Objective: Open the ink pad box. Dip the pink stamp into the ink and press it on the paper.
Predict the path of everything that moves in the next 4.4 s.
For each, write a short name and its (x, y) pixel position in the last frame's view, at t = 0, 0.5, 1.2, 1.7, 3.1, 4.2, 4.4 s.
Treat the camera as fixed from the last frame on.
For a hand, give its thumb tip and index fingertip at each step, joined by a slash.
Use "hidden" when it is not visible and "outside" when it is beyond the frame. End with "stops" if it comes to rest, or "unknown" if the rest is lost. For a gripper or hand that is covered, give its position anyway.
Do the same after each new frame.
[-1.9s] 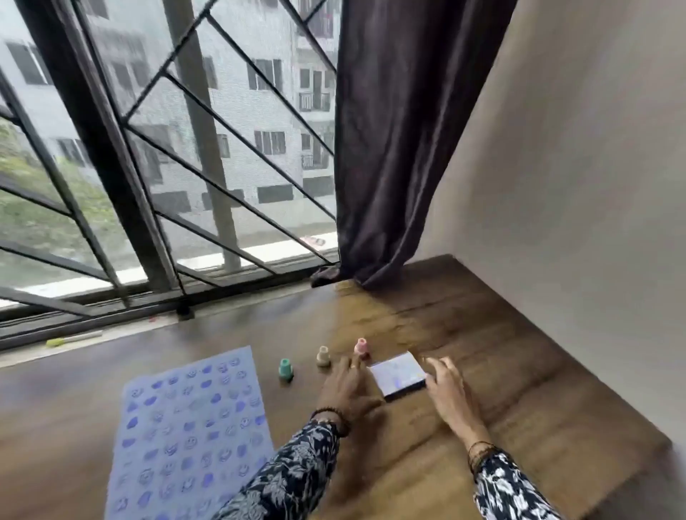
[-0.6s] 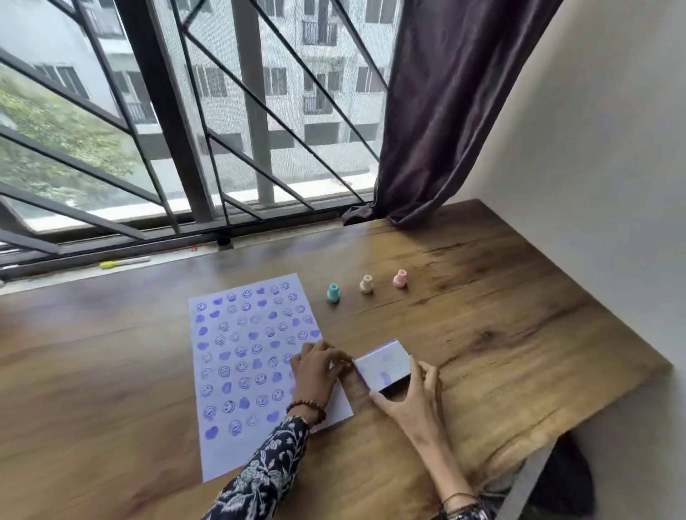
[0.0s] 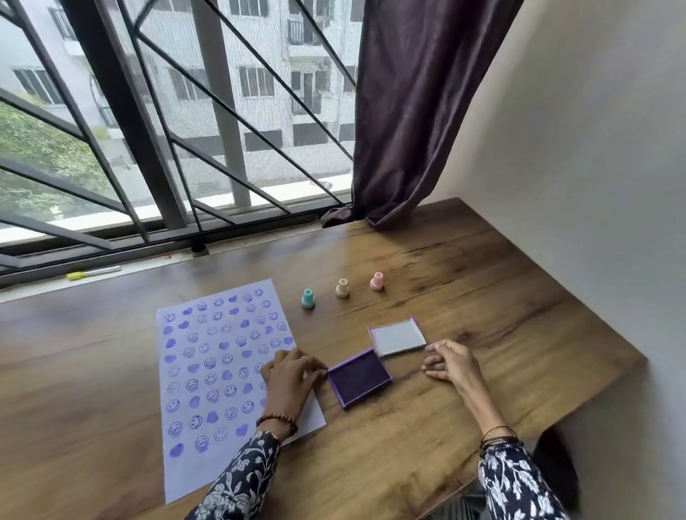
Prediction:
pink stamp: (377, 281) (377, 281) (382, 279) (381, 309) (355, 377) (281, 416) (283, 414)
stamp cap with yellow smiley: hidden hidden hidden (369, 310) (332, 331) stops
left hand: (323, 369)/(327, 370) (327, 363)/(332, 366) (370, 289)/(372, 286) (376, 314)/(377, 305) (347, 401)/(337, 361) (206, 468)/(197, 385) (212, 457)/(200, 389)
right hand: (439, 348)/(429, 355) (428, 339)/(430, 340) (380, 284)/(381, 279) (385, 297)/(376, 309) (356, 372)/(357, 378) (283, 408)/(284, 408) (282, 404)/(286, 401)

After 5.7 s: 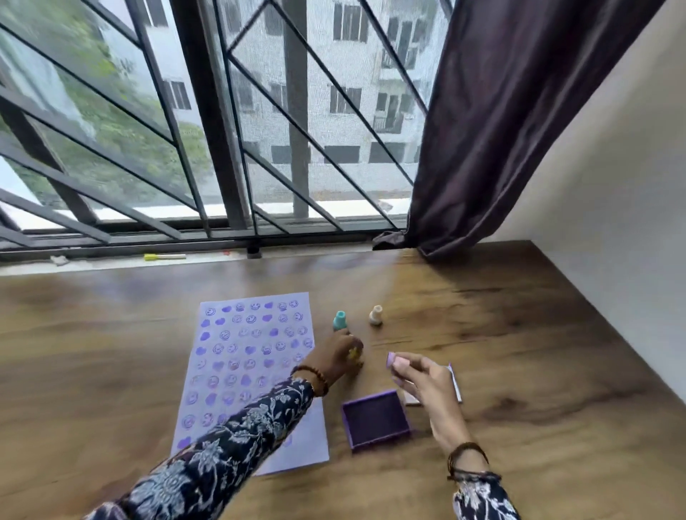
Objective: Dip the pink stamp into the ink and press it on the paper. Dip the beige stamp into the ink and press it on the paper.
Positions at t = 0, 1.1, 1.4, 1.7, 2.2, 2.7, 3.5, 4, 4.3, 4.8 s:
pink stamp: (398, 362) (410, 333) (437, 314) (435, 310) stops
beige stamp: (376, 314) (376, 314) (376, 314) (376, 314) (373, 321) (382, 349) (370, 388) (379, 412) (375, 389) (337, 420)
stamp cap with red heart: hidden hidden hidden hidden hidden (373, 349) (337, 383) stops
left hand: (359, 359)/(361, 350) (406, 343)/(404, 333) (435, 320)/(426, 318) (431, 316)/(424, 316) (366, 328)/(370, 325) (368, 347)/(370, 333) (341, 390)/(347, 380) (354, 445)/(353, 391) (355, 442)/(353, 392) (256, 430)/(270, 375)
right hand: (394, 363)/(388, 357) (409, 343)/(407, 331) (434, 319)/(434, 314) (431, 319)/(435, 309) (383, 331)/(378, 316) (383, 349)/(376, 343) (375, 397)/(370, 387) (373, 412)/(373, 407) (381, 389)/(378, 393) (333, 421)/(332, 415)

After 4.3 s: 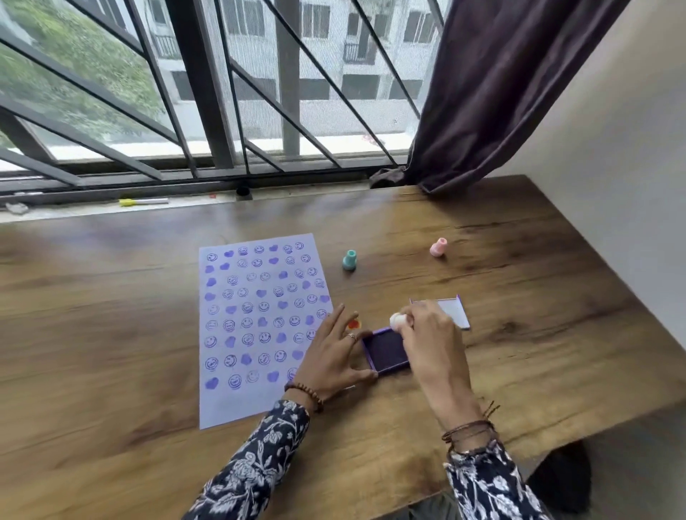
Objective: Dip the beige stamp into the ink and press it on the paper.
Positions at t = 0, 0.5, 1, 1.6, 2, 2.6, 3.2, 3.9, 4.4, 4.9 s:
beige stamp: (399, 321) (364, 351) (326, 368) (326, 361) (384, 321) (395, 339) (393, 350) (339, 364) (339, 354) (348, 342)
left hand: (377, 369)/(370, 326) (287, 365)/(289, 315) (212, 399)/(222, 322) (208, 395)/(221, 321) (315, 336)/(315, 312) (373, 343)/(372, 313) (379, 376)/(379, 326) (301, 394)/(309, 327) (305, 379)/(310, 322) (313, 387)/(307, 316)
right hand: (406, 320)/(401, 323) (359, 351)/(359, 347) (321, 368)/(324, 363) (323, 357)/(331, 356) (387, 321)/(382, 318) (391, 339)/(394, 338) (397, 345)/(393, 347) (335, 358)/(335, 357) (336, 348)/(342, 342) (339, 342)/(345, 344)

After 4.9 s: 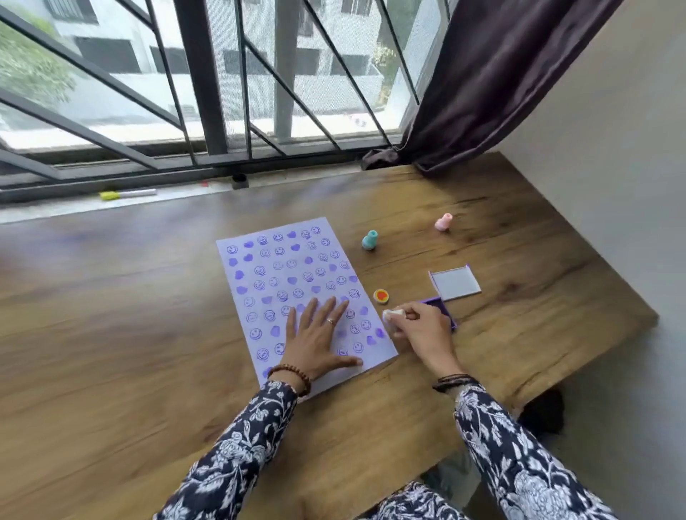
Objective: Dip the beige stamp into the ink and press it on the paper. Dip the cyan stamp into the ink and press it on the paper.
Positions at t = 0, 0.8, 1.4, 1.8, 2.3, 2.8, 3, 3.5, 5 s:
beige stamp: (392, 315) (447, 280) (431, 268) (431, 256) (411, 228) stops
cyan stamp: (370, 240) (370, 240) (370, 240) (370, 240) (370, 240) (370, 240) (370, 239) (389, 262) (444, 318)
stamp cap with red heart: (381, 296) (408, 271) (420, 269) hidden hidden hidden hidden hidden hidden
stamp cap with yellow-green sticker: hidden hidden hidden hidden hidden hidden hidden (370, 267) (374, 291)
left hand: (364, 360)/(345, 297) (411, 276)/(417, 271) (420, 266)/(426, 267) (429, 268)/(429, 258) (418, 226)/(411, 229) (371, 252)/(372, 256) (356, 245)/(363, 242) (376, 268)/(383, 258) (429, 341)/(409, 299)
right hand: (384, 316)/(389, 317) (445, 283)/(444, 276) (434, 276)/(440, 260) (438, 264)/(437, 250) (415, 229)/(412, 225) (394, 253)/(392, 249) (381, 246)/(376, 238) (392, 264)/(389, 256) (453, 313)/(445, 312)

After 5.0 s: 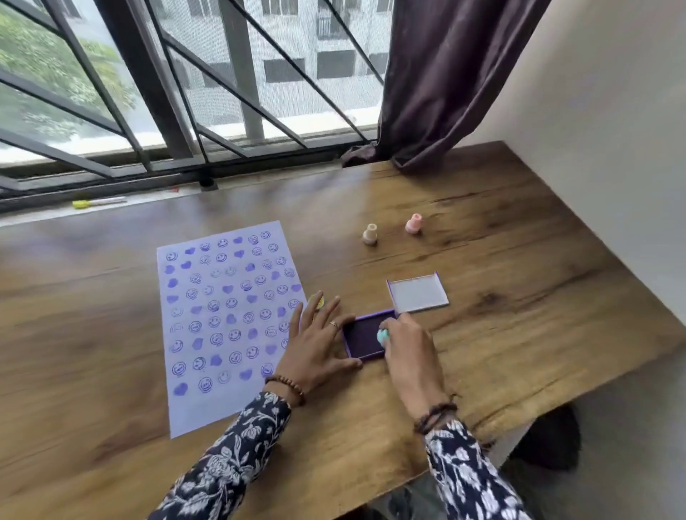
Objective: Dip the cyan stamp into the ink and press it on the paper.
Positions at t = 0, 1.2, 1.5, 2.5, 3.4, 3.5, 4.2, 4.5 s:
cyan stamp: (383, 337) (178, 411) (176, 409) (280, 337) (362, 285) (357, 283) (340, 271) (339, 266)
stamp cap with yellow-green sticker: (319, 303) (319, 303) (319, 303) (319, 303) (332, 284) (334, 283) (326, 273) (326, 267)
left hand: (363, 363)/(355, 313) (150, 403)/(185, 361) (167, 392)/(184, 358) (188, 363)/(197, 333) (329, 281)/(338, 279) (328, 279)/(338, 278) (320, 267)/(329, 267) (320, 262)/(327, 261)
right hand: (394, 332)/(386, 329) (170, 406)/(184, 389) (173, 404)/(183, 385) (279, 336)/(278, 333) (361, 295)/(359, 277) (357, 294)/(356, 277) (343, 283)/(339, 267) (341, 277)/(335, 261)

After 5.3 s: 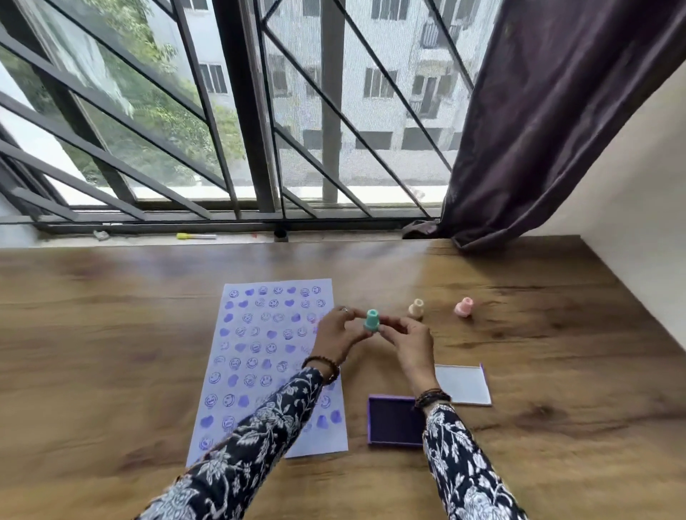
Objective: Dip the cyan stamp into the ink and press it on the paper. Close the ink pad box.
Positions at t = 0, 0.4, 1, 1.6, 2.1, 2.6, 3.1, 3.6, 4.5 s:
purple ink pad tray: (398, 420) (398, 420) (402, 420) (384, 406) (377, 405) (380, 406) (382, 405) stops
white ink pad lid: (461, 384) (461, 384) (453, 383) (413, 393) (400, 402) (397, 414) (394, 422) (397, 416) (389, 398)
left hand: (375, 331)/(370, 319) (368, 318)/(357, 304) (395, 448)/(385, 385) (383, 445)/(358, 380) (348, 397)/(351, 388) (346, 394)/(349, 388) (347, 393)/(348, 388) (347, 392)/(352, 383) (342, 406)/(336, 409)
right hand: (377, 328)/(376, 318) (374, 322)/(372, 313) (481, 400)/(486, 397) (417, 424)/(416, 423) (382, 426)/(405, 391) (372, 447)/(399, 403) (366, 454)/(394, 408) (370, 449)/(398, 405) (410, 407)/(414, 386)

